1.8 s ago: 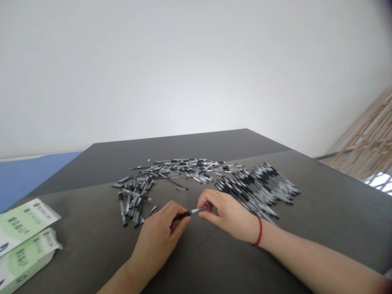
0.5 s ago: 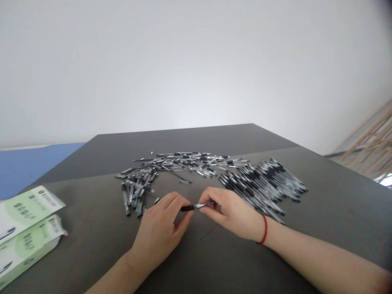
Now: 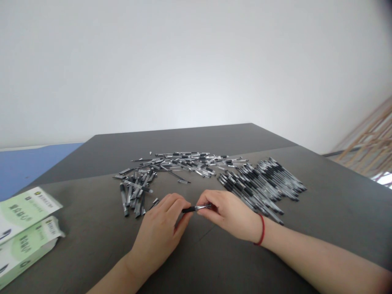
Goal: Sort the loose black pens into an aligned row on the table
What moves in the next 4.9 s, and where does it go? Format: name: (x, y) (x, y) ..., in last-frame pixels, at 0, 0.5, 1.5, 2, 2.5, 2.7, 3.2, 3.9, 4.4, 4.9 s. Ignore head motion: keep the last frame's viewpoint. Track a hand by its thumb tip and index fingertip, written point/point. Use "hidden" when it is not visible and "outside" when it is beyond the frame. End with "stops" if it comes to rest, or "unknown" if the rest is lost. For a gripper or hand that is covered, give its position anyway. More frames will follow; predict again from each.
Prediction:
black gel pen: (189, 210) (190, 209) (186, 205) (185, 206) (180, 203) (179, 202) (183, 205) (184, 208) (188, 210) (235, 199)
clear pen cap with black clip: (205, 207) (203, 207) (206, 197) (199, 193) (199, 187) stops
clear pen cap with black clip: (183, 182) (183, 182) (183, 182) (183, 182) (179, 177) (201, 177) (199, 192) (196, 203) (197, 206) (234, 177)
left hand: (188, 213)/(190, 211) (187, 213)/(191, 211) (184, 209)/(190, 206) (183, 210)/(190, 206) (180, 207)/(186, 204) (180, 206)/(186, 203) (184, 209)/(190, 206) (184, 211)/(187, 196) (185, 214)/(191, 205) (189, 214)/(190, 211)
right hand: (200, 211)/(201, 210) (198, 211)/(199, 212) (206, 203)/(204, 201) (201, 194)/(203, 192) (185, 180)/(186, 182) (199, 182)/(198, 187) (199, 198)/(195, 194) (202, 201)/(201, 200) (199, 205)/(200, 205) (230, 173)/(228, 179)

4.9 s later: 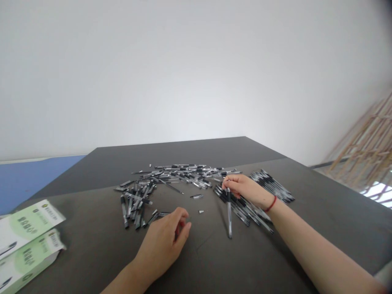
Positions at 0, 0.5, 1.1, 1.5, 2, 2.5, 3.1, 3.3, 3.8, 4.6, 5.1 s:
black gel pen: (229, 209) (241, 221) (241, 221) (241, 221) (241, 221) hidden hidden hidden hidden hidden hidden
clear pen barrel with black grip: hidden hidden (198, 185) (198, 184) (193, 214) (192, 220) (192, 221) (189, 219) (187, 217) (188, 218) (191, 220)
thin black ink refill: (175, 189) (175, 189) (175, 189) (175, 189) (175, 189) (175, 189) (175, 189) (212, 194) (213, 205) (212, 206) (203, 215)
left hand: (188, 225)/(188, 222) (187, 224)/(189, 224) (187, 225)/(188, 230) (186, 224)/(189, 227) (188, 225)/(190, 213) (187, 227)/(188, 228) (186, 228)/(186, 231) (183, 225)/(185, 227) (180, 222)/(181, 223) (181, 223)/(184, 224) (185, 225)/(187, 225)
right hand: (225, 185)/(224, 190) (214, 198)/(211, 192) (203, 184)/(200, 185) (200, 178)/(199, 180) (197, 214)/(196, 211) (192, 195)/(191, 196) (188, 189)/(188, 188) (219, 195)/(218, 196) (223, 202)/(224, 203) (224, 202)/(225, 205) (214, 217)/(213, 212)

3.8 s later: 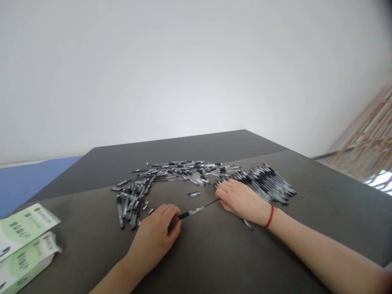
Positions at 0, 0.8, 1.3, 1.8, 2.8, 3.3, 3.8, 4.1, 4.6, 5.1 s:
thin black ink refill: (209, 203) (209, 204) (199, 214) (197, 215) hidden hidden hidden hidden hidden hidden
small silver pen tip: (199, 209) (199, 209) (199, 209) (199, 209) (199, 210) (202, 209) (199, 214) (200, 214) (198, 216) (196, 218)
left hand: (176, 222)/(178, 222) (178, 223)/(180, 224) (181, 224)/(183, 224) (181, 225)/(183, 226) (180, 224)/(180, 229) (178, 223)/(178, 227) (179, 225)/(180, 229) stops
right hand: (221, 199)/(221, 201) (222, 199)/(223, 202) (211, 216)/(210, 210) (209, 196)/(204, 196) (203, 209)/(200, 208) (208, 211)/(207, 211) (205, 216)/(203, 217) (206, 216)/(204, 217) (202, 219)/(200, 219) (199, 220)/(200, 221)

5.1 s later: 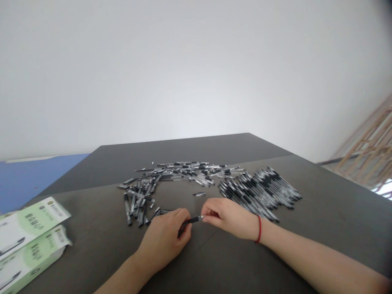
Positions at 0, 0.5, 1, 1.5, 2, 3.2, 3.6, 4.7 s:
clear pen barrel with black grip: (194, 220) (194, 219) (195, 220) (197, 223) (198, 231) (202, 219) (203, 217) (201, 234)
small silver pen tip: (202, 217) (204, 216) (206, 216) (201, 196) hidden hidden hidden hidden
small silver pen tip: hidden hidden (152, 205) (152, 205) hidden hidden hidden (155, 198)
left hand: (186, 225)/(186, 228) (186, 225)/(186, 228) (186, 226)/(187, 229) (189, 229)/(189, 232) (191, 237)/(192, 239) (202, 229)/(197, 220) (200, 228)/(196, 223) (192, 241)/(194, 242)
right hand: (205, 220)/(206, 220) (204, 220)/(207, 220) (204, 219)/(206, 221) (200, 198)/(201, 199) (158, 205)/(154, 206) (161, 179)/(161, 181) (187, 184)/(191, 185) (162, 207)/(160, 207)

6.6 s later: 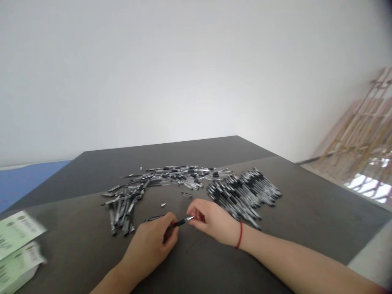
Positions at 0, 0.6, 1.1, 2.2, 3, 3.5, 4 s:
clear pen cap with black clip: (187, 194) (187, 194) (187, 194) (187, 194) (193, 218) (192, 224) (194, 224)
right hand: (192, 222)/(190, 218) (189, 225)/(191, 225) (191, 227)/(190, 223) (189, 200)/(189, 195) (194, 223)/(193, 220) (193, 229)/(192, 227) (193, 229)/(193, 227)

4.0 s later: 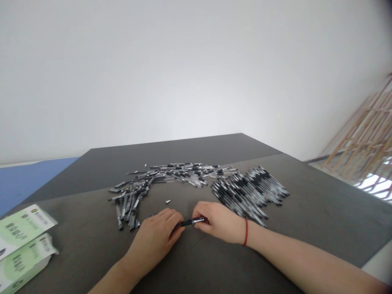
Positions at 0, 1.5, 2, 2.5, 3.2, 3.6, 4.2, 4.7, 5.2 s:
clear pen barrel with black grip: (187, 223) hidden (232, 211) (232, 211) hidden hidden hidden hidden hidden
bunch of loose pen parts: (211, 172) (211, 172) (211, 172) (209, 170) (187, 180) stops
clear pen barrel with black grip: hidden hidden hidden hidden hidden (219, 177) (174, 211) (183, 205) (183, 205)
left hand: (180, 228)/(181, 228) (179, 224)/(184, 227) (179, 225)/(184, 226) (181, 225)/(184, 226) (180, 225)/(184, 226) (179, 225)/(184, 226) (177, 217)/(177, 210) (172, 213)/(174, 208) (176, 218)/(178, 204)
right hand: (197, 226)/(197, 224) (213, 201)/(213, 202) (227, 167)/(226, 164) (225, 173)/(225, 171) (200, 175)/(193, 174) (225, 177)/(222, 175) (178, 215)/(178, 209) (217, 216)/(212, 202) (211, 220)/(208, 219)

